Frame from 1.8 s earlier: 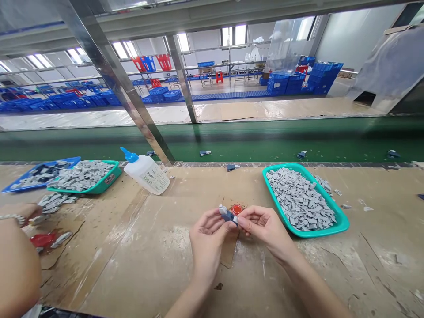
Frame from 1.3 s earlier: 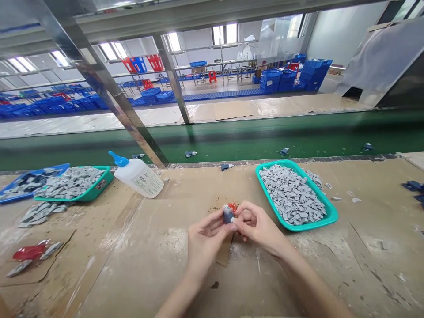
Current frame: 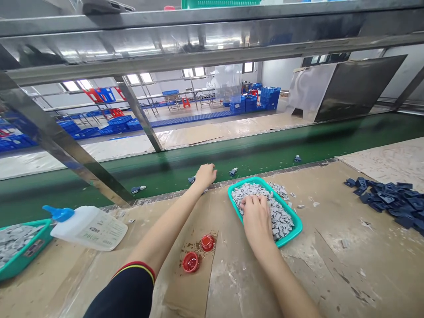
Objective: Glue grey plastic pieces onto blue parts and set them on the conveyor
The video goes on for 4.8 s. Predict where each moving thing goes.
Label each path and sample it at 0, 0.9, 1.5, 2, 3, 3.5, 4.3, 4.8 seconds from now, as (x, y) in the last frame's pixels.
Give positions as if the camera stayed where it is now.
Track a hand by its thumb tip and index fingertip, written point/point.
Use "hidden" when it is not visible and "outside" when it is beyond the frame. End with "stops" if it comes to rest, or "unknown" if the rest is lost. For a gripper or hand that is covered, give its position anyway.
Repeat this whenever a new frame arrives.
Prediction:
blue plastic part with grey tip: (233, 171) (199, 190) (91, 302) (97, 303) (158, 287) (167, 286) (177, 193) (160, 199)
small grey plastic piece: hidden (212, 242) (211, 248) (209, 247) (200, 267) (204, 266) hidden hidden
left hand: (218, 172)/(215, 168) (202, 185)/(208, 181) (134, 273)/(141, 260) (151, 272)/(157, 259) (196, 272)/(192, 262) (202, 267)/(201, 259) (187, 192)/(191, 183) (215, 171)/(212, 166)
right hand: (245, 203)/(242, 205) (214, 240)/(214, 240) (210, 253)/(213, 244) (208, 248)/(213, 248) (200, 269)/(207, 270) (202, 268)/(211, 265) (238, 204)/(238, 205) (241, 203)/(237, 207)

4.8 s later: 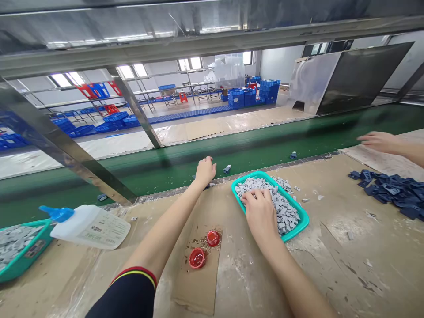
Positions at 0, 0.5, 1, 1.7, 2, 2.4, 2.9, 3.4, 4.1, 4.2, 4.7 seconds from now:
blue plastic part with grey tip: (164, 197) (142, 205) stops
blue plastic part with grey tip: (227, 169) (218, 172) (161, 253) (196, 259) (198, 255) (207, 239) (185, 180) (205, 183) (179, 184) stops
blue plastic part with grey tip: (293, 155) (293, 155) (293, 155) (293, 155) (293, 155) (293, 155) (293, 155) (293, 155) (242, 166) (240, 165) hidden
small grey plastic piece: hidden (219, 226) (215, 239) (210, 247) (209, 251) (213, 242) hidden hidden hidden hidden hidden
left hand: (217, 166)/(214, 161) (223, 167)/(222, 168) (168, 236)/(173, 230) (204, 253)/(197, 241) (208, 255)/(202, 244) (215, 248)/(209, 225) (184, 187)/(188, 178) (207, 180)/(208, 178) (236, 167)/(234, 164) (236, 167)/(233, 164) (199, 195)/(198, 189)
right hand: (247, 198)/(242, 202) (225, 224)/(222, 226) (217, 238)/(218, 241) (210, 245)/(213, 249) (208, 251)/(215, 252) (223, 233)/(226, 231) (251, 206)/(247, 206) (254, 206)/(248, 207) (254, 197)/(255, 198) (256, 196)/(256, 194) (217, 233)/(220, 236)

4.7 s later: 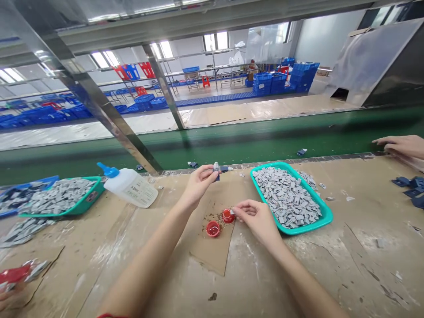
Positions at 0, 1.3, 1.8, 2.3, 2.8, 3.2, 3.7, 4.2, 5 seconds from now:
blue plastic part with grey tip: hidden (179, 246) (177, 241) (183, 234) (192, 231) (199, 235) (194, 217) (197, 151) (163, 160)
blue plastic part with grey tip: (302, 152) (302, 152) (302, 152) (302, 152) (302, 152) (302, 152) (302, 152) (302, 152) (210, 155)
small grey plastic piece: (232, 211) (230, 212) (233, 209) (229, 213) (217, 228) (219, 234) (215, 219) hidden hidden
left hand: (219, 171)/(218, 166) (209, 235)/(204, 225) (206, 237)/(200, 226) (208, 234)/(203, 225) (216, 235)/(209, 224) (218, 238)/(216, 227) (210, 218)/(210, 209) (200, 156)/(195, 147) (217, 158)/(216, 157)
right hand: (233, 207)/(235, 211) (229, 210)/(234, 213) (233, 208)/(236, 212) (229, 209)/(233, 214) (217, 224)/(223, 230) (218, 227)/(227, 228) (278, 200)/(284, 194) (279, 189)/(283, 189) (244, 203)/(248, 209)

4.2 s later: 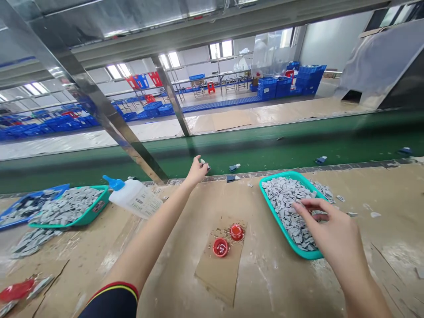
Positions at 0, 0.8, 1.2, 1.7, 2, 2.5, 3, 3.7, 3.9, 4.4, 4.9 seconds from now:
blue plastic part with grey tip: (204, 164) (170, 176) stops
blue plastic part with grey tip: (235, 167) (215, 168) (172, 229) (182, 244) (201, 247) (220, 246) (232, 249) (235, 238) (218, 200) (227, 162) (185, 170)
blue plastic part with grey tip: (321, 160) (321, 160) (321, 160) (321, 160) (321, 160) (321, 160) (321, 160) (321, 160) (321, 160) (321, 160) (231, 168)
small grey plastic piece: hidden (258, 223) (240, 232) (239, 232) (236, 238) (235, 248) (240, 249) (238, 241) (209, 202) hidden hidden
left hand: (207, 165)/(202, 156) (224, 168)/(223, 167) (190, 225)/(185, 220) (202, 244)/(197, 234) (223, 248)/(214, 239) (235, 253)/(226, 244) (239, 254)/(233, 248) (238, 246)/(234, 221) (213, 206)/(214, 190) (218, 168)/(223, 159) (232, 167)/(231, 165)
right hand: (295, 205)/(299, 205) (257, 222)/(261, 228) (238, 232)/(244, 236) (238, 230)/(243, 235) (235, 236)/(241, 243) (233, 243)/(241, 250) (239, 247)/(244, 249) (244, 235)/(242, 244) (283, 213)/(281, 208) (288, 210)/(287, 211) (248, 226)/(251, 229)

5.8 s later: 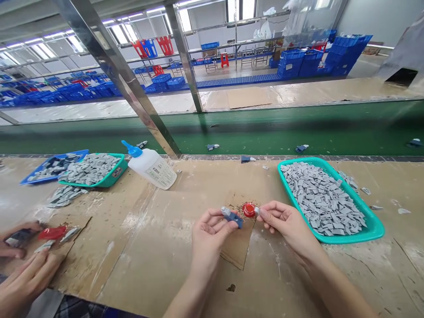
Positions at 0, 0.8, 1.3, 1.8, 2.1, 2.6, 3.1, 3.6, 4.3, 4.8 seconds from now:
blue plastic part with grey tip: (233, 217) (255, 218) (266, 165) (265, 129) (221, 139) stops
blue plastic part with grey tip: (302, 148) (302, 148) (302, 148) (302, 148) (302, 148) (255, 148) (242, 205) (266, 207) (327, 147) (251, 137)
small grey plastic piece: (257, 210) (260, 223) hidden hidden hidden hidden hidden hidden hidden hidden
small grey plastic piece: hidden hidden hidden hidden (265, 196) (252, 206) (263, 208) (261, 216) hidden hidden
left hand: (239, 221)/(229, 214) (262, 228)/(253, 219) (242, 182)/(239, 166) (237, 145)/(241, 138) (259, 144)/(255, 140) (256, 155)/(252, 149) (246, 218)/(231, 204) (263, 224)/(251, 211) (249, 184)/(251, 167) (233, 146)/(239, 140)
right hand: (260, 209)/(259, 214) (258, 219)/(263, 221) (307, 191)/(307, 194) (306, 187)/(304, 185) (268, 197)/(264, 197) (251, 205)/(254, 210) (265, 207)/(266, 215) (263, 215)/(266, 221) (306, 190)/(307, 191) (310, 187)/(307, 189)

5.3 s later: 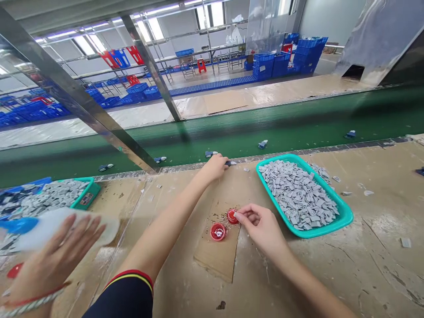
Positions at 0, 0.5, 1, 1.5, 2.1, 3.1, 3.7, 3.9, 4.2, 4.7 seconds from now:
blue plastic part with grey tip: (229, 163) (214, 187) (229, 220) (236, 224) (207, 163) hidden (185, 159) stops
blue plastic part with grey tip: (263, 143) (263, 143) (263, 143) (263, 143) (263, 143) hidden (201, 186) (186, 230) (212, 234) (221, 236)
small grey plastic piece: (236, 214) (242, 213) (240, 221) (243, 227) hidden hidden hidden hidden hidden hidden
small grey plastic piece: hidden hidden hidden hidden hidden (235, 215) (238, 216) (242, 215) (237, 225) (233, 235)
left hand: (228, 165)/(230, 163) (219, 193)/(213, 185) (235, 226)/(231, 214) (245, 235)/(242, 223) (209, 166)/(208, 160) (213, 156)/(212, 154) (208, 183)/(209, 173) (201, 223)/(196, 212) (225, 234)/(216, 225) (236, 241)/(228, 234)
right hand: (236, 214)/(236, 219) (244, 212)/(245, 217) (242, 220)/(245, 228) (240, 224)/(246, 227) (279, 180)/(283, 180) (236, 215)/(236, 217) (239, 215)/(240, 219) (244, 216)/(245, 221) (239, 224)/(243, 231) (233, 234)/(242, 237)

